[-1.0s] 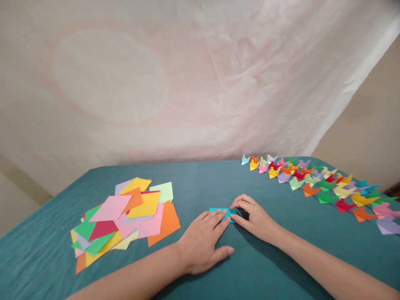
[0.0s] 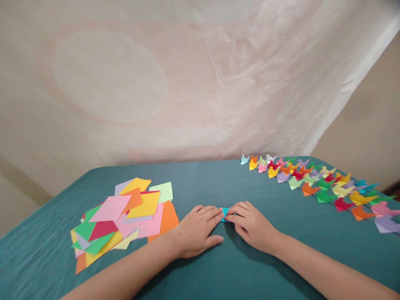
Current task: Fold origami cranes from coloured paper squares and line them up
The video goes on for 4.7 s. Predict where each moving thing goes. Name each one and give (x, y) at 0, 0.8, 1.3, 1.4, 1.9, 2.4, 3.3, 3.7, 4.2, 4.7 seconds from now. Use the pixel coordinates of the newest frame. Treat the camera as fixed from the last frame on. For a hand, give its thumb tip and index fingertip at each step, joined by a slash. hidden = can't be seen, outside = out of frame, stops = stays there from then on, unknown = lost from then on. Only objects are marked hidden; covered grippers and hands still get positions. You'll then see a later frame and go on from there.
turquoise origami paper: (224, 214) (225, 215) (225, 215) (225, 214) (222, 215) (222, 216) (229, 202) stops
left hand: (225, 241)/(228, 217) (226, 250)/(227, 218) (226, 251)/(231, 223) (226, 250)/(232, 224) (221, 239)/(217, 227) (216, 233)/(209, 230) (227, 198)/(219, 187) (230, 203)/(227, 194) (226, 198)/(227, 194) (227, 197)/(228, 194)
right hand: (236, 222)/(225, 222) (236, 229)/(229, 226) (241, 226)/(238, 230) (242, 227)/(235, 230) (242, 228)/(235, 231) (241, 220)/(233, 222) (233, 199)/(235, 208) (235, 202)/(234, 210) (239, 201)/(239, 193) (237, 205)/(235, 197)

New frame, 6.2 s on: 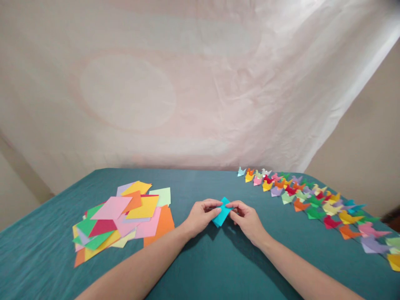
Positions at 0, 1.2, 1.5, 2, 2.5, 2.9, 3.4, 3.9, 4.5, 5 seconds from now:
left hand: (222, 211)/(224, 206) (223, 214)/(223, 210) (223, 210)/(223, 212) (221, 205)/(219, 208) (221, 206)/(218, 208) (223, 211)/(220, 209) (226, 214)/(224, 212) (224, 212)/(223, 213) stops
right hand: (229, 212)/(227, 208) (229, 212)/(226, 213) (228, 214)/(226, 215) (230, 211)/(229, 214) (229, 210)/(230, 209) (229, 210)/(226, 213) (231, 208)/(230, 213) (230, 211)/(230, 215) (229, 212)/(228, 217) (225, 215)/(229, 223)

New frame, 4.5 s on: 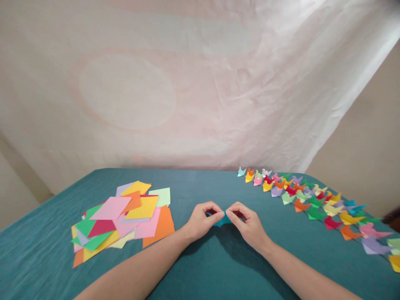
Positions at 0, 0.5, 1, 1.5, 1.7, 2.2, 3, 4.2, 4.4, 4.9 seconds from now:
turquoise origami paper: (224, 219) (223, 217) (219, 214) (223, 215) (225, 207) (225, 206) (226, 207) (224, 211) stops
left hand: (224, 214)/(224, 217) (224, 213)/(221, 216) (221, 207)/(219, 211) (223, 211)/(222, 213) (221, 209)/(221, 204) (221, 210)/(224, 201) (221, 211)/(226, 203) (222, 211)/(222, 211) (222, 212)/(223, 210) (223, 212)/(225, 213)
right hand: (229, 213)/(228, 218) (225, 216)/(229, 224) (226, 213)/(228, 221) (227, 214)/(226, 217) (231, 207)/(229, 210) (232, 205)/(231, 208) (231, 207)/(227, 206) (229, 213)/(225, 210) stops

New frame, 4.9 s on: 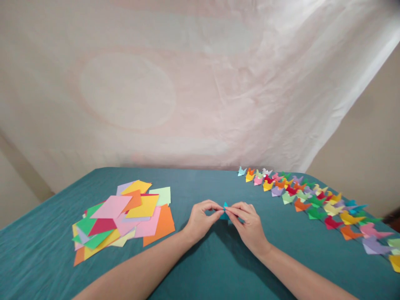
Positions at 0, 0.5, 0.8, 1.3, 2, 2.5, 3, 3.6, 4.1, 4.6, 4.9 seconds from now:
turquoise origami paper: (225, 212) (224, 212) (225, 212) (225, 214) (226, 217) (226, 222) (225, 223) stops
left hand: (223, 212)/(225, 213) (222, 214)/(224, 214) (224, 215)/(226, 215) (224, 215)/(226, 218) (226, 214)/(226, 216) (223, 215)/(227, 217) (221, 216)/(224, 216) (220, 221)/(227, 220) (223, 223)/(222, 224) (225, 224)/(224, 225) (225, 225)/(227, 224)
right hand: (228, 213)/(224, 210) (228, 213)/(224, 213) (229, 213)/(224, 211) (227, 214)/(224, 215) (229, 212)/(225, 214) (228, 210)/(228, 217) (227, 211)/(227, 216) stops

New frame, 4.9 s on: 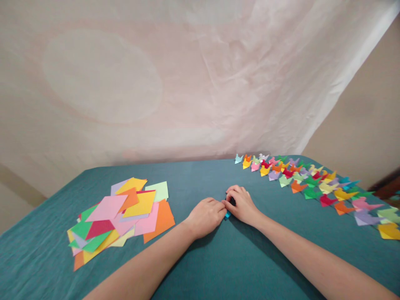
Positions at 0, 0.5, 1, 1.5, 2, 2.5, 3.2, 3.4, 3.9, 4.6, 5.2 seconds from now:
left hand: (225, 215)/(226, 213) (220, 218)/(229, 214) (220, 220)/(230, 217) (218, 229)/(229, 223) (217, 229)/(228, 221) (219, 226)/(226, 216) (220, 220)/(226, 213) (220, 221)/(228, 214) (222, 224)/(228, 218) (220, 227)/(225, 221) (218, 224)/(223, 217)
right hand: (225, 202)/(228, 203) (224, 201)/(228, 203) (224, 202)/(228, 204) (225, 201)/(228, 203) (231, 203)/(222, 202) (231, 209)/(221, 204) (242, 215)/(230, 212) (245, 216)/(232, 213) (237, 214)/(224, 209) (232, 209)/(223, 204) (234, 211)/(224, 205)

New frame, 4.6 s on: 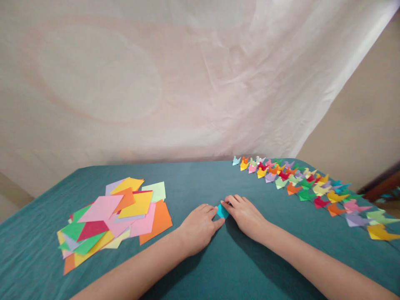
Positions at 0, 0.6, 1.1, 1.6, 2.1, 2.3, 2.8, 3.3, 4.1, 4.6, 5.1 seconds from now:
left hand: (218, 228)/(223, 222) (216, 225)/(220, 217) (217, 225)/(220, 218) (216, 221)/(221, 218) (216, 218)/(225, 214) (216, 219)/(226, 213) (215, 220)/(227, 212) (212, 217)/(226, 210) (216, 215)/(224, 212) (218, 214)/(221, 213) (221, 219)/(220, 219)
right hand: (229, 210)/(221, 205) (232, 211)/(222, 205) (233, 222)/(225, 217) (246, 222)/(224, 219) (239, 210)/(224, 209) (240, 212)/(227, 214) (238, 210)/(225, 211) (233, 214)/(225, 211) (230, 214)/(225, 212) (230, 214)/(225, 215) (227, 216)/(227, 218)

